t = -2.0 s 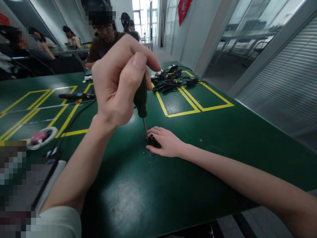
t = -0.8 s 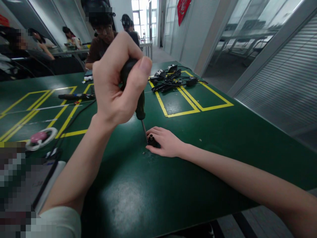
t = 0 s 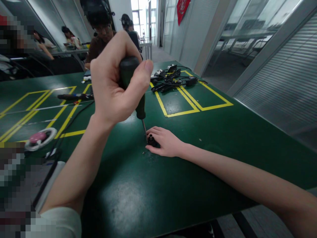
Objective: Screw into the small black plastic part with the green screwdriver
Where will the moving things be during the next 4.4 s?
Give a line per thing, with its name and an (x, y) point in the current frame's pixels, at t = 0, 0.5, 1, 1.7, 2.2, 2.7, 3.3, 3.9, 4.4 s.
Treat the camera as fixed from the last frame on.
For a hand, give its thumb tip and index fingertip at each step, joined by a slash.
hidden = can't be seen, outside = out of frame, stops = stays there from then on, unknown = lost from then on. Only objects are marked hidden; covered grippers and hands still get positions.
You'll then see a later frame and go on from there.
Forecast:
left hand: (149, 60)/(140, 75) (147, 58)/(134, 75) (148, 65)/(140, 75) (138, 55)/(141, 74) (148, 60)/(154, 68) (139, 59)/(154, 66) (148, 63)/(156, 58) (152, 67)/(162, 61) (148, 63)/(145, 73)

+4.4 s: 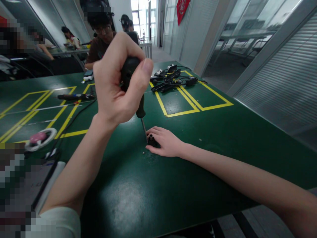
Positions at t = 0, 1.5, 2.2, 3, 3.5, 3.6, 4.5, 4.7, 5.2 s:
green-handled screwdriver: (138, 99) (137, 100) (139, 100) (141, 98) (139, 99) (139, 99) (140, 98) (141, 98) (145, 95)
left hand: (148, 63)/(145, 73) (146, 63)/(156, 57) (145, 65)/(158, 63) (148, 73)/(172, 34) (149, 66)/(158, 64) (151, 68)/(163, 60) (150, 66)/(156, 67) (151, 74)/(161, 70) (160, 71)/(164, 62)

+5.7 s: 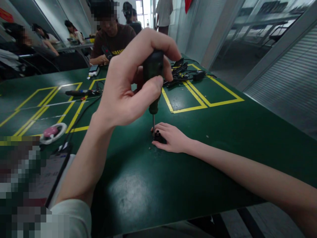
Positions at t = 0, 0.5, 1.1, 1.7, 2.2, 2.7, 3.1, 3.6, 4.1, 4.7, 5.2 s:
green-handled screwdriver: (154, 93) (151, 93) (146, 90) (146, 92) (148, 93) stops
left hand: (165, 78)/(183, 66) (173, 89)/(194, 40) (153, 86)/(176, 43) (156, 88)/(168, 58) (166, 90)/(164, 69) (155, 90)/(174, 51) (159, 92)/(175, 47) (157, 87)/(175, 43) (149, 81)/(173, 39) (150, 78)/(168, 43) (151, 79)/(169, 46)

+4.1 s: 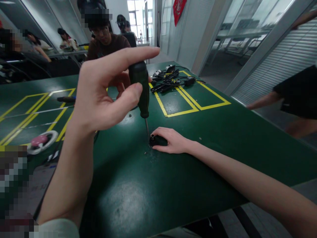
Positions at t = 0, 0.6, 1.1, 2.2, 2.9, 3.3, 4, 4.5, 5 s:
left hand: (141, 89)/(161, 53) (142, 86)/(157, 56) (143, 87)/(158, 59) (150, 89)/(156, 58) (139, 74)/(159, 46) (141, 79)/(162, 51) (149, 91)/(160, 59) (136, 82)/(157, 52) (145, 86)/(158, 56)

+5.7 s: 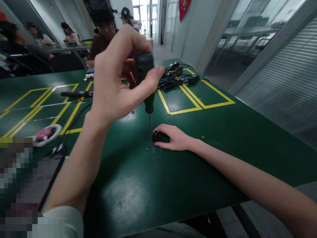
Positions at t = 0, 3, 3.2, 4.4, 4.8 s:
green-handled screwdriver: (148, 93) (155, 92) stops
left hand: (158, 78)/(157, 62) (166, 78)/(168, 56) (169, 76)/(164, 55) (158, 74)/(172, 64) (169, 77)/(171, 67)

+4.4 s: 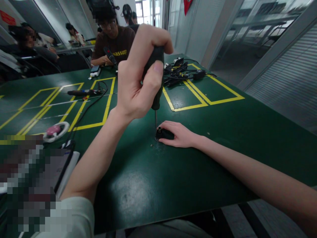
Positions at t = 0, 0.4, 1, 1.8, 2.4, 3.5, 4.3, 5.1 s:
left hand: (162, 66)/(176, 56) (174, 69)/(175, 58) (168, 64)/(179, 55) (170, 64)/(174, 52) (170, 62)/(164, 64) (166, 67)/(162, 61) (168, 50)/(158, 63) (182, 54)/(172, 51)

